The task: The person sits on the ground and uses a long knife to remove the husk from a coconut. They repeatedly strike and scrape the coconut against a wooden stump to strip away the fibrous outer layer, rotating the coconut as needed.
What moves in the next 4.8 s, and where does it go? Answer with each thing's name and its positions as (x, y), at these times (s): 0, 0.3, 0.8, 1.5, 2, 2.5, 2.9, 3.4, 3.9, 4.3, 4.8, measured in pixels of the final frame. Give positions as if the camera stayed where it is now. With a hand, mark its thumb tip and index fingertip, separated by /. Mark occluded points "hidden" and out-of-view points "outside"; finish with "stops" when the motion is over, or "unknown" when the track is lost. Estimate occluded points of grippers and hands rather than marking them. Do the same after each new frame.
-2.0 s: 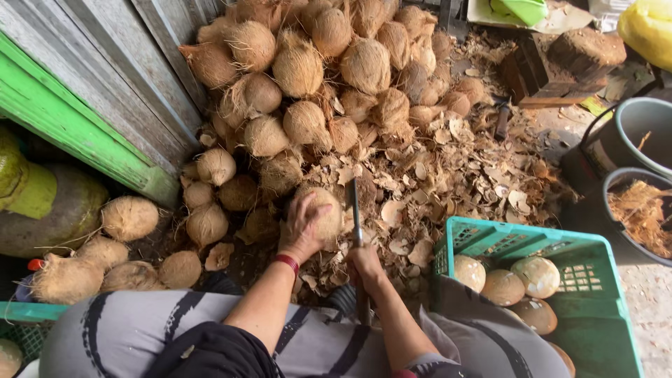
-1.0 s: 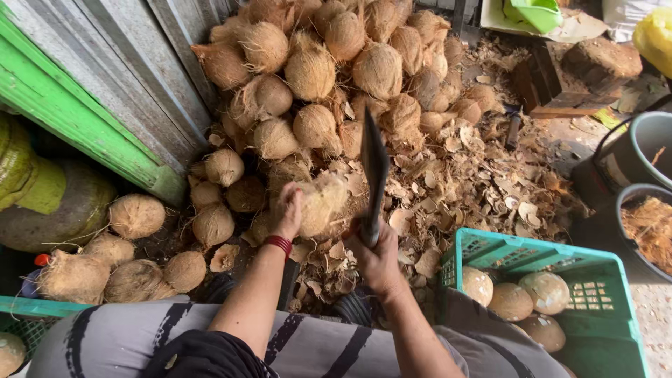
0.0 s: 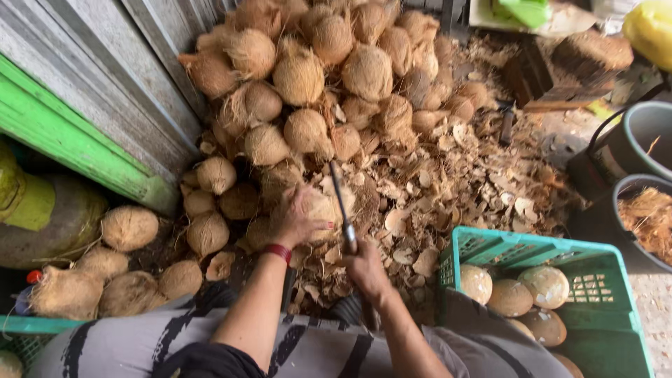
coconut: (313, 212) (312, 213) (302, 219) (297, 211) (292, 216) (292, 220) (286, 206) (305, 220) (309, 218) stops
long knife: (345, 218) (339, 237) (370, 209) (339, 224) (368, 225) (333, 239) (372, 220) (329, 227) (338, 234) (339, 220) (329, 215)
tuft of coconut husk: hidden hidden (325, 207) (325, 207) (325, 207) (325, 207) (359, 173) (382, 162) stops
left hand: (329, 224)/(311, 184) (324, 227)/(306, 188) (317, 229)/(284, 195) (320, 225)/(277, 199) (293, 216)/(255, 225) (291, 212)/(269, 221) (290, 210)/(271, 193) (325, 239)/(291, 195) (322, 244)/(295, 194) (312, 238)/(298, 186) (318, 237)/(301, 189)
right hand: (341, 265)/(348, 262) (338, 276)/(342, 269) (338, 247)/(346, 254) (334, 264)/(337, 263) (367, 260)/(368, 258) (340, 277)/(341, 275) (364, 254)/(367, 253) (327, 273)/(332, 270) (335, 280)/(341, 275) (336, 264)/(343, 266) (332, 265)/(340, 264)

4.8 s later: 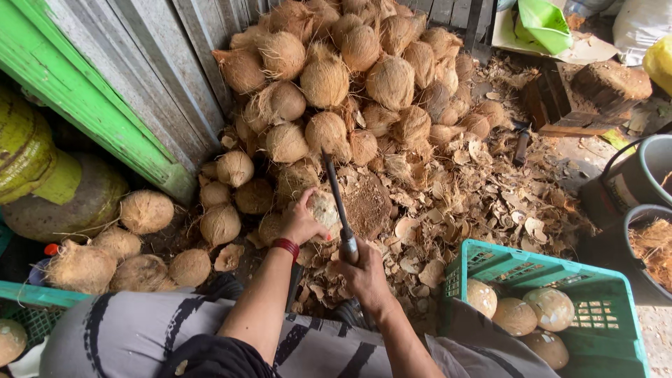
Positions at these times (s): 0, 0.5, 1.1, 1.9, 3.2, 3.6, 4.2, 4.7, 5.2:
long knife: (341, 215) (351, 199) (354, 227) (364, 217) (342, 235) (361, 213) (378, 204) (368, 211) (354, 246)
left hand: (327, 238)/(315, 189) (326, 241)/(324, 189) (332, 239)/(326, 184) (323, 239)/(317, 184) (329, 239)/(319, 183) (342, 236)/(323, 180) (333, 236)/(317, 186) (334, 235)/(318, 186) (321, 241)/(307, 192)
right hand: (340, 265)/(348, 265) (347, 257)/(353, 260) (348, 260)/(348, 260) (350, 261)/(358, 262) (333, 276)/(342, 271) (350, 258)/(358, 261) (347, 252)/(357, 256) (348, 257)/(357, 260) (344, 283)/(348, 278)

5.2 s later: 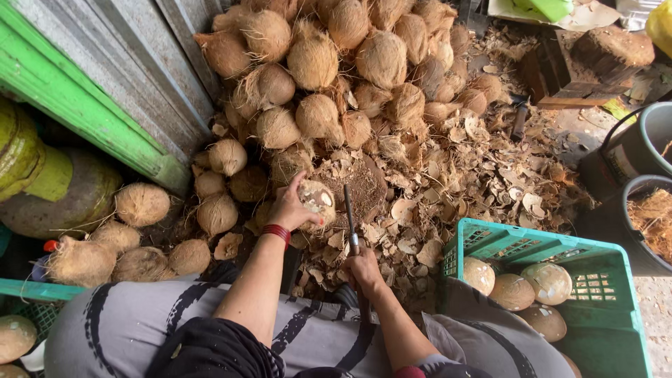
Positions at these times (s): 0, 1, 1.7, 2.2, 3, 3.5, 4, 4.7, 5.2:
long knife: (352, 229) (348, 215) (351, 182) (359, 191) (340, 221) (341, 227) (346, 222) (349, 231) (344, 221)
left hand: (319, 225)/(302, 176) (318, 224)/(310, 176) (315, 225)/(310, 177) (316, 226)/(308, 177) (319, 229)/(305, 177) (312, 232)/(300, 183) (322, 228)/(313, 179) (325, 232)/(319, 185) (326, 231)/(315, 186)
right hand: (344, 265)/(347, 260) (341, 252)/(345, 248) (339, 235)/(347, 238) (339, 241)/(346, 244) (333, 257)/(336, 253) (336, 259)/(334, 257) (341, 251)/(348, 248) (341, 264)/(344, 260) (332, 260)/(335, 256)

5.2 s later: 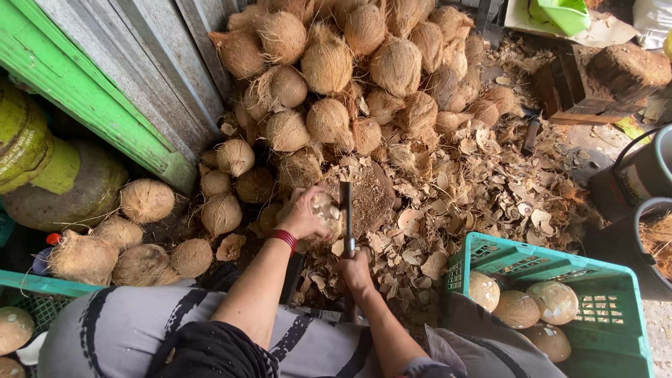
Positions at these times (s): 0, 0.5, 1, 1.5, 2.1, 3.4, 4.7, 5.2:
coconut: (319, 215) (314, 215) (320, 207) (326, 208) (322, 207) (329, 203) (325, 198) (320, 205)
long knife: (349, 227) (347, 234) (350, 230) (354, 225) (359, 229) (355, 212) (346, 217) (362, 226)
left hand: (330, 236)/(321, 190) (322, 237)/(317, 193) (330, 236)/(323, 183) (336, 233)/(332, 187) (333, 224)/(316, 180) (335, 231)/(328, 176) (337, 222)/(317, 173) (325, 229)/(316, 177)
right hand: (334, 266)/(337, 262) (343, 265)/(341, 266) (342, 267)/(350, 260) (344, 264)/(348, 260) (348, 265)/(353, 264) (349, 254)/(354, 250) (344, 256)/(345, 250) (360, 259)/(356, 260)

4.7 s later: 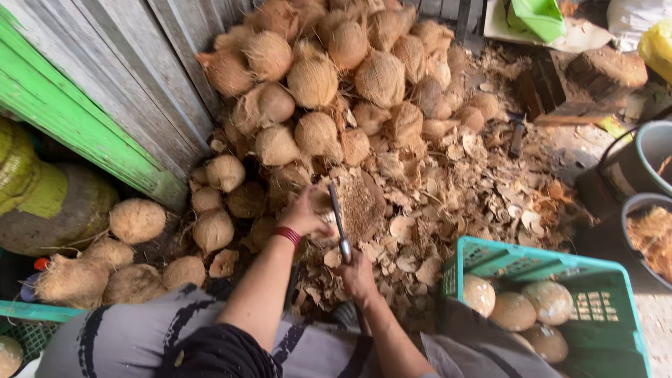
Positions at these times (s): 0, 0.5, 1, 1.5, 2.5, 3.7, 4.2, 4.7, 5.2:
coconut: (318, 211) (313, 218) (314, 215) (314, 218) (316, 219) (306, 220) stops
long knife: (340, 229) (357, 237) (338, 233) (345, 238) (342, 214) (328, 224) (328, 228) (318, 224) (345, 236)
left hand: (331, 234)/(310, 186) (319, 242)/(308, 190) (334, 240)/(315, 186) (329, 242)/(312, 189) (325, 245)/(313, 193) (311, 245)/(305, 194) (311, 245)/(307, 193) (314, 247)/(305, 195) (309, 249)/(300, 195)
right hand: (340, 268)/(340, 263) (356, 271)/(352, 272) (344, 263)/(341, 260) (343, 273)/(341, 267) (338, 261)/(345, 259) (332, 267)/(333, 264) (325, 266)/(326, 263) (325, 271)/(330, 267) (342, 270)/(343, 269)

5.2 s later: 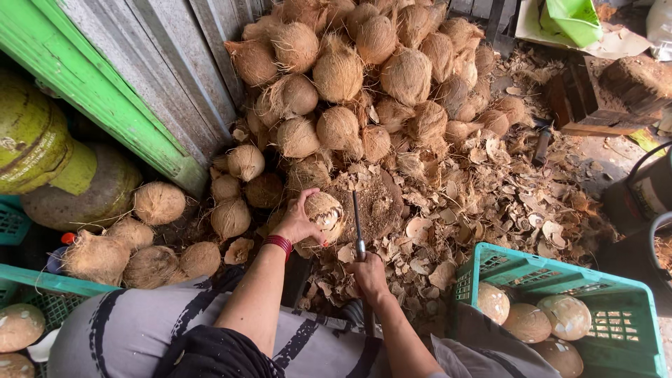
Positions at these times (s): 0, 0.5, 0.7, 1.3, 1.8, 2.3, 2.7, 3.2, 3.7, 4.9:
long knife: (358, 232) (367, 229) (357, 202) (344, 231) (350, 233) (334, 225) (363, 230) (333, 214) (336, 210) (334, 198)
left hand: (321, 242)/(316, 188) (319, 242)/(319, 187) (321, 242)/(321, 187) (329, 245)/(320, 187) (322, 247)/(319, 192) (335, 205)/(312, 192) (333, 240)/(306, 195) (329, 239)/(323, 199) (320, 235)/(315, 199) (410, 290)/(425, 293)
right hand: (352, 265)/(353, 264) (352, 262)/(357, 261) (347, 253)/(358, 253) (343, 266)/(348, 263) (349, 267)/(346, 259) (343, 258)/(341, 255) (361, 268)/(361, 268) (340, 266)/(345, 257) (344, 265)/(346, 262) (349, 243)/(349, 221)

